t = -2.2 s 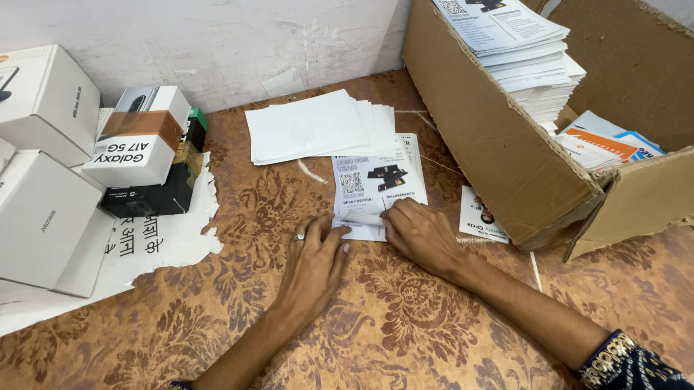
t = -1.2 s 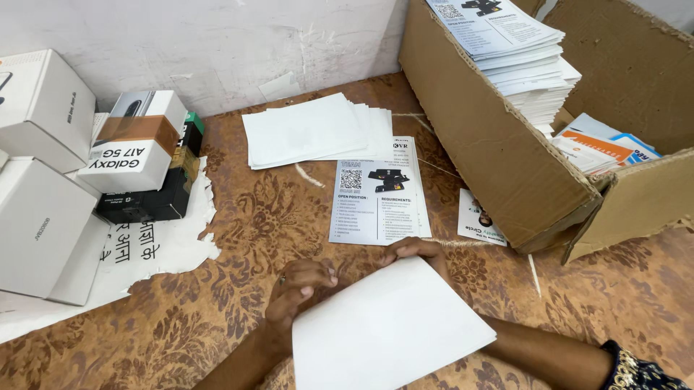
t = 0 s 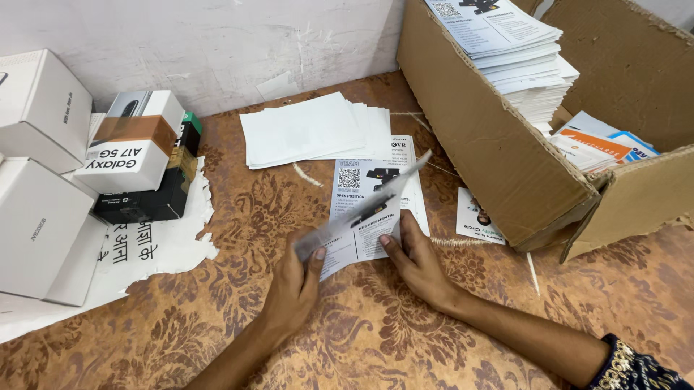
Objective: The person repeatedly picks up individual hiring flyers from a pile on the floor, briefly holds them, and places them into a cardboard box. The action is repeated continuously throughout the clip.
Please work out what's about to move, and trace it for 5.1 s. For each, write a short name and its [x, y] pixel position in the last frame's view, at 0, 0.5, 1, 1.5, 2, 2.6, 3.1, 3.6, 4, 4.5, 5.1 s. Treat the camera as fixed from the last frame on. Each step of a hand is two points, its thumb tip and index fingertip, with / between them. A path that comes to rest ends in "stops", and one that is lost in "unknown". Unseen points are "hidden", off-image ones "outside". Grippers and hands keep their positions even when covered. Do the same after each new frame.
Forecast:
hiring flyer: [363, 217] [353, 150] [498, 5] [486, 18] stops
hiring flyer: [369, 180] [369, 180] [369, 180] [369, 180] [369, 180] [375, 187] [374, 188] [345, 233] [336, 212] [332, 220] [303, 191]
left hand: [316, 251]/[316, 239] [321, 242]/[313, 220] [325, 241]/[320, 224] [321, 244]/[325, 225] [316, 246]/[317, 232] [339, 258]/[331, 229] [307, 237]/[304, 211] [307, 260]/[303, 226] [302, 253]/[285, 216] [289, 250]/[291, 230] [282, 238]/[283, 223]
right hand: [382, 239]/[379, 218] [417, 202]/[415, 169] outside [540, 15]/[537, 16] [465, 99]/[463, 87] [409, 234]/[395, 213] [403, 225]/[400, 224] [376, 262]/[377, 244] [386, 239]/[380, 214] [374, 229]/[368, 218] [361, 242]/[362, 217]

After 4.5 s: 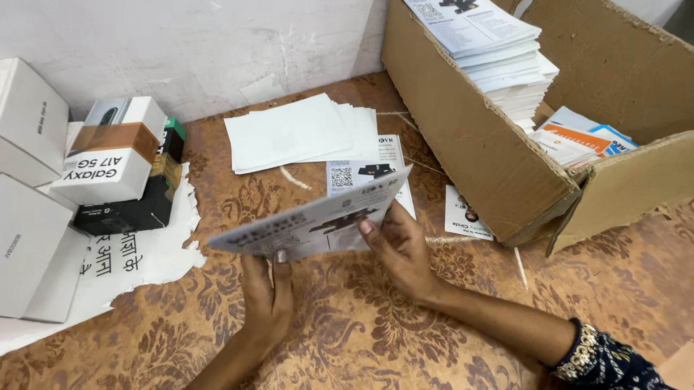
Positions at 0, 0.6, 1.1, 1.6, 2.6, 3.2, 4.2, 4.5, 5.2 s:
hiring flyer: [320, 222] [290, 194] [305, 139] outside [471, 14] stops
hiring flyer: [371, 171] [371, 171] [371, 171] [371, 171] [371, 171] [369, 186] [351, 240] [320, 265] [315, 231]
left hand: [278, 253]/[279, 234] [270, 242]/[271, 227] [280, 244]/[277, 216] [291, 243]/[294, 223] [299, 248]/[306, 232] [334, 265]/[323, 232] [313, 262]/[299, 224] [275, 235]/[263, 211] [292, 259]/[284, 247]
right hand: [362, 230]/[356, 219] [350, 243]/[350, 217] [399, 177]/[392, 150] outside outside [410, 242]/[389, 211] [376, 293]/[376, 290] [368, 316]/[369, 304] [379, 227]/[374, 215]

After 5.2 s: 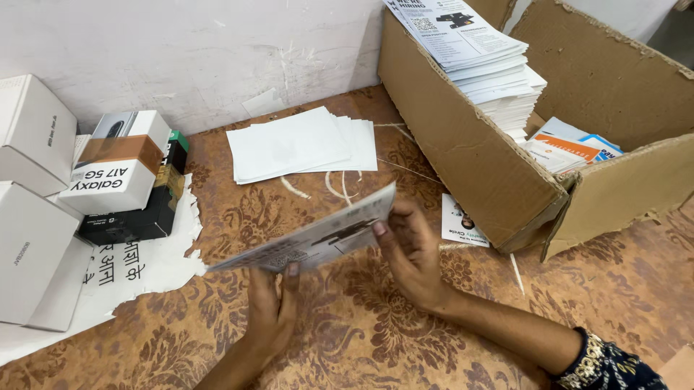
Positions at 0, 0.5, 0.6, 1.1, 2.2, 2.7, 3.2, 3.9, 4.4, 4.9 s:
hiring flyer: [314, 238] [330, 217] [317, 204] outside [450, 31] stops
pile of blank-backed flyers: [301, 145] [301, 145] [301, 145] [301, 145] [301, 145] [301, 145] [282, 139] [296, 166] [305, 209] [302, 220]
left hand: [293, 267]/[285, 255] [297, 258]/[299, 241] [297, 257]/[296, 241] [304, 257]/[307, 235] [313, 265]/[320, 246] [309, 263]/[318, 246] [300, 261]/[309, 246] [302, 263]/[314, 250] [292, 258]/[280, 237] [298, 262]/[295, 246]
right hand: [377, 234]/[372, 223] [366, 236]/[359, 230] [367, 228]/[360, 215] outside [478, 60]/[476, 52] outside [303, 167]/[312, 118] [321, 170]/[341, 139] [331, 208]/[350, 170] [334, 211]/[351, 167]

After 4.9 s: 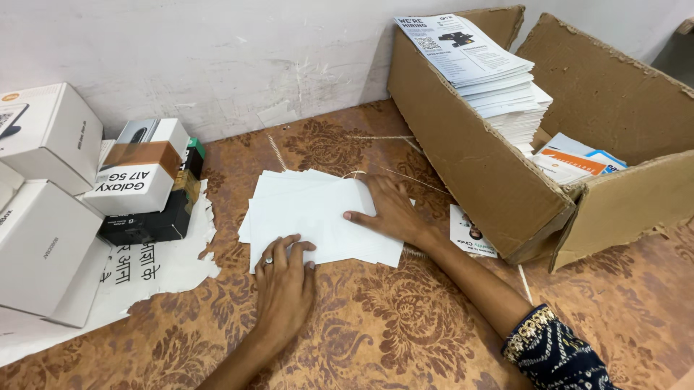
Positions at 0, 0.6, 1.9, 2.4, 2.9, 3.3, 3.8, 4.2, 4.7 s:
small bunch of hiring flyers: [314, 225] [315, 225] [270, 238] [280, 235] [281, 241] [283, 240] [288, 245] [291, 245] [314, 240]
left hand: [310, 266]/[308, 251] [309, 267]/[308, 251] [256, 251]/[227, 228] [249, 246]/[239, 231] [261, 247]/[241, 229] [261, 245]/[243, 229] [269, 248]/[246, 231] [270, 244]/[254, 224] [281, 241]/[271, 223]
right hand: [346, 218]/[363, 175] [357, 211]/[355, 175] [360, 208]/[370, 178] [340, 240]/[337, 237] [336, 228]/[340, 209] [348, 227]/[365, 196] [320, 282]/[320, 270] [316, 286]/[309, 252] [349, 221]/[361, 191]

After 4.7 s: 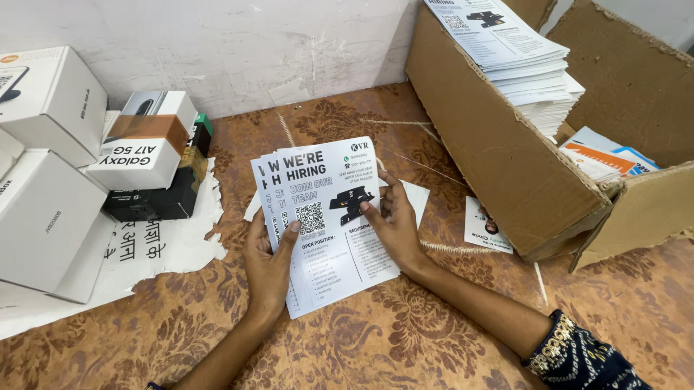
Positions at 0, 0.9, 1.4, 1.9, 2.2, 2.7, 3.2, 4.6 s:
small bunch of hiring flyers: [329, 224] [344, 223] [333, 212] [339, 187] [326, 182] [323, 180] [290, 164] [290, 164]
left hand: [295, 223]/[285, 204] [295, 246]/[291, 226] [291, 241]/[286, 226] [303, 237]/[302, 225] [298, 233]/[295, 219] [294, 230]/[292, 215] [284, 226]/[268, 205] [298, 229]/[282, 208]
right hand: [364, 206]/[378, 176] [378, 222]/[387, 195] [362, 227]/[372, 196] [364, 223]/[365, 198] [360, 225]/[360, 202] [359, 224]/[356, 204] [357, 220]/[364, 191] [359, 219]/[372, 185]

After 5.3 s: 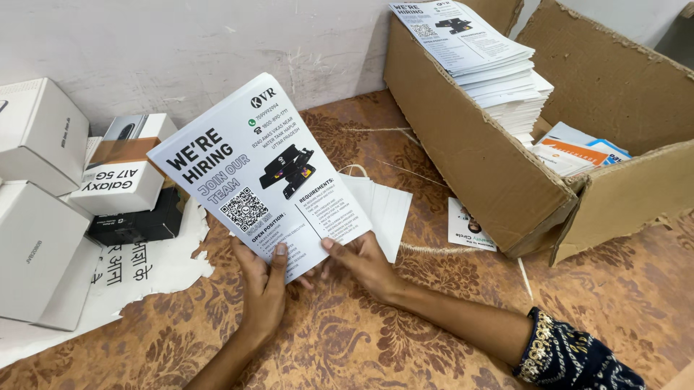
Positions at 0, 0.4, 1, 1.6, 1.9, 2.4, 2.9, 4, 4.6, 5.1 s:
small bunch of hiring flyers: [262, 179] [325, 103] [473, 23] [464, 30] [464, 23] [459, 33] [457, 36] [450, 37] stops
left hand: [281, 246]/[255, 221] [295, 247]/[275, 219] [298, 246]/[296, 226] [298, 250]/[303, 234] [297, 250]/[303, 235] [299, 249]/[304, 235] [290, 247]/[294, 234] [306, 264]/[301, 242] [308, 260]/[302, 242] [305, 253]/[296, 239]
right hand: [326, 243]/[317, 241] [383, 169]/[370, 172] [488, 36]/[483, 42] [482, 44]/[490, 48] [493, 37]/[493, 40] [483, 46]/[489, 54] [493, 34]/[501, 46] [336, 212]/[355, 176] [338, 213]/[344, 174] [335, 223]/[327, 205]

